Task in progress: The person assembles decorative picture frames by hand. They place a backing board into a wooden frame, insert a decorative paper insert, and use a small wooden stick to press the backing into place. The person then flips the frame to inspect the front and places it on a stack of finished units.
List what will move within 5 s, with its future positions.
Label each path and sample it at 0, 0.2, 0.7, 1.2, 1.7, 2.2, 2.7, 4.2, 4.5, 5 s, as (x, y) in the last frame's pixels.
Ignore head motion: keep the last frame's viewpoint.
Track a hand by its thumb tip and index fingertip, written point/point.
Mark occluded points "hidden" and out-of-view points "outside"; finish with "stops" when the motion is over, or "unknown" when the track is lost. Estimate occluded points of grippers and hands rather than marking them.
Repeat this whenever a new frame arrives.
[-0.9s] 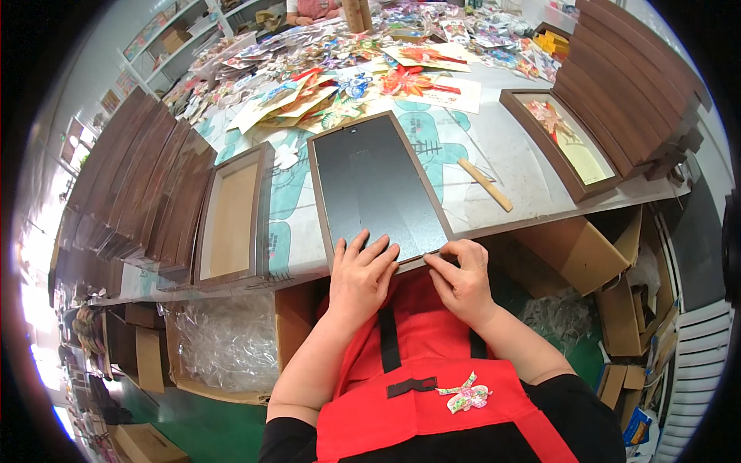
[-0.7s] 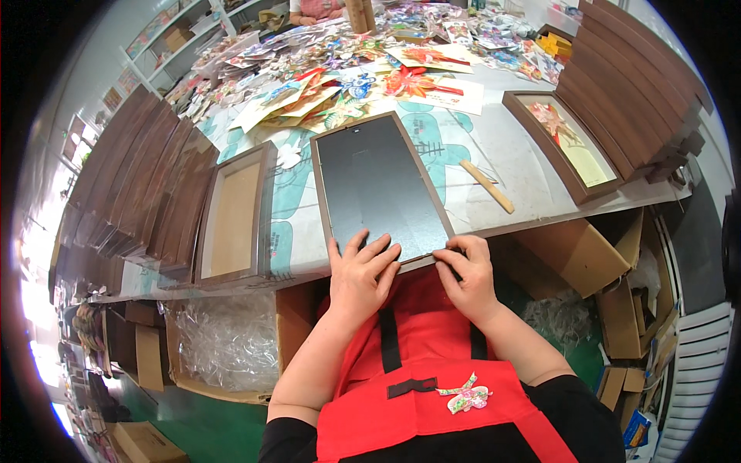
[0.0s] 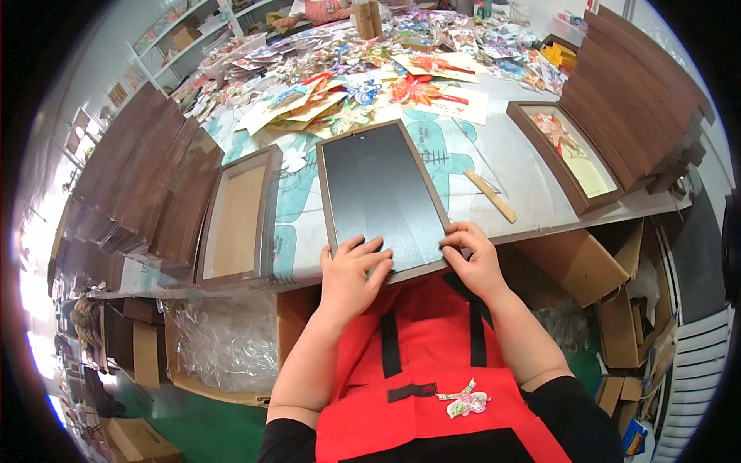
flat wooden stick: (491, 196) (491, 196) (491, 182) (381, 132) (369, 144) (342, 167) (348, 170) (353, 217) (358, 234) (422, 188)
left hand: (387, 266)/(385, 247) (371, 238)/(360, 208) (404, 225)/(385, 192) (407, 224)/(387, 192) (409, 226)/(388, 193) (408, 222)/(387, 184) (407, 222)/(385, 184) (404, 292)/(398, 255) stops
right hand: (444, 253)/(443, 248) (442, 236)/(440, 222) (490, 185)/(497, 186) (385, 132)/(378, 129) (378, 148)/(370, 143) (353, 171)/(342, 166) (356, 175)/(346, 169) (376, 227)/(358, 216) (380, 240)/(362, 235) (433, 198)/(427, 186)

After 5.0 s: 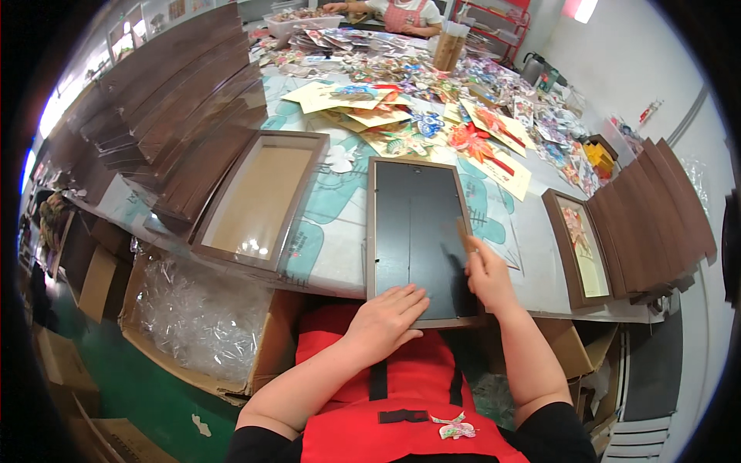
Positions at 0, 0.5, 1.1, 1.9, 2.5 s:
flat wooden stick: (469, 245) (482, 259) (496, 269) (474, 290) (515, 253)
left hand: (419, 334)/(427, 300) (431, 329)/(436, 298) (404, 324)/(415, 288) (434, 323)/(442, 288) (365, 247)/(360, 223)
right hand: (471, 257)/(467, 243) (483, 262)/(483, 252) (494, 281)/(497, 270) (473, 293)/(479, 302) (482, 249)/(485, 230)

